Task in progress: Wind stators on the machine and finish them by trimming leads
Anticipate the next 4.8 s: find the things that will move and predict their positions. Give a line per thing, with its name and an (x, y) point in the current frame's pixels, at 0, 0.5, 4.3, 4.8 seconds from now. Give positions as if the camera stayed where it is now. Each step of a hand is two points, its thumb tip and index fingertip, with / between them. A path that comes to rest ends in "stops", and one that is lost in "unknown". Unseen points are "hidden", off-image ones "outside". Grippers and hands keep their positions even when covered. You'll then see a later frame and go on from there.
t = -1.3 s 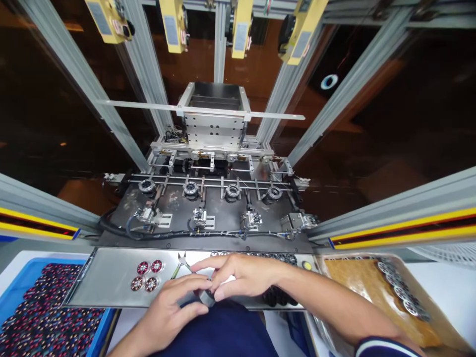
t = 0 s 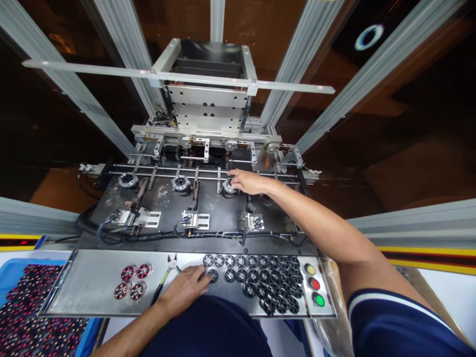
unwound black and silver stator: (212, 276) (204, 277) (279, 190) (280, 189)
right hand: (229, 189)/(226, 185) (225, 189)/(223, 184) (299, 211)/(277, 191) (265, 194)/(242, 182)

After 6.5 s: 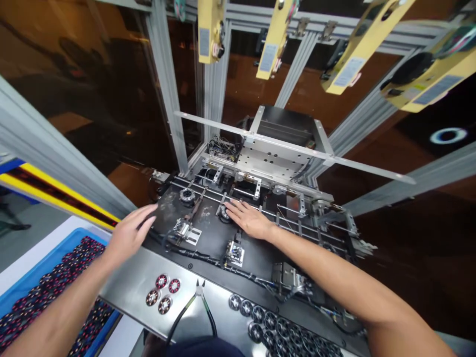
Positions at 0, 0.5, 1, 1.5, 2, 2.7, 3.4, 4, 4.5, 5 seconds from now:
left hand: (156, 223)/(159, 210) (187, 208)/(190, 196) (145, 281)/(138, 259) (153, 282)/(147, 266) (154, 281)/(152, 269) (154, 285)/(153, 272) (154, 289)/(155, 280) (155, 288)/(156, 279) (156, 288)/(156, 279) (152, 285)/(155, 277)
right hand: (240, 219)/(225, 212) (322, 331)/(326, 305) outside outside outside outside outside outside outside outside

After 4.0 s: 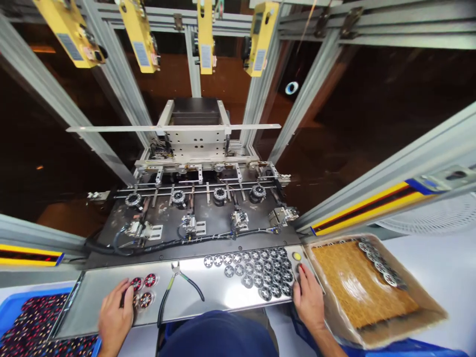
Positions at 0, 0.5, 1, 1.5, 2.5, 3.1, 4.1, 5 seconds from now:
left hand: (132, 290)/(132, 284) (132, 290)/(132, 284) (127, 289)/(130, 284) (95, 300)/(109, 301) (126, 290)/(130, 287) stops

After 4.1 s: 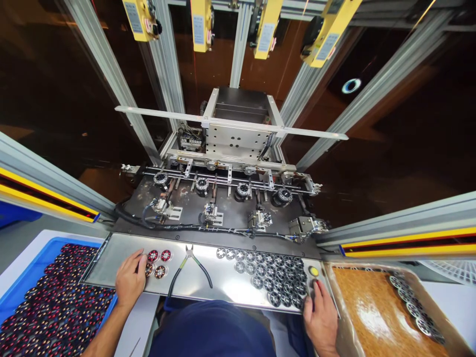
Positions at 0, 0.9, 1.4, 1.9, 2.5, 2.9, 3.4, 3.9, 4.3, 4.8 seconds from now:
left hand: (145, 259)/(147, 257) (146, 259)/(148, 257) (146, 259)/(148, 257) (146, 259)/(148, 258) (147, 259)/(149, 258) (144, 258)/(147, 254) (119, 247)/(123, 239) (141, 199)/(144, 193) (163, 189)/(164, 178) (164, 192)/(166, 179)
right hand: (308, 296)/(315, 280) (308, 296)/(315, 280) (308, 297)/(314, 280) (307, 299)/(315, 281) (318, 299)/(318, 284) (295, 253)/(296, 239) (162, 187)/(162, 182) (168, 178)/(172, 176) (169, 173)/(173, 173) (162, 172)/(167, 172)

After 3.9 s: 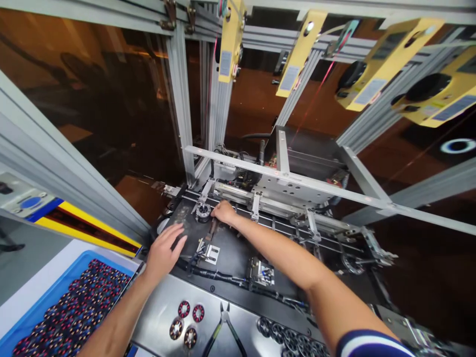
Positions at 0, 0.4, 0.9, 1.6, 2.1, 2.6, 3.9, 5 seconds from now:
left hand: (183, 240)/(186, 232) (203, 226)/(205, 213) (203, 230)/(207, 214) (209, 226)/(206, 214) (245, 247)/(249, 234) (246, 247)/(252, 231) (293, 272)/(303, 254) (291, 274)/(302, 255)
right hand: (208, 211)/(210, 208) (208, 205)/(211, 204) (204, 205)/(207, 204) (249, 239)/(247, 231) (250, 226)/(251, 222) (251, 218)/(252, 217) (304, 252)/(302, 248) (295, 237)/(294, 235)

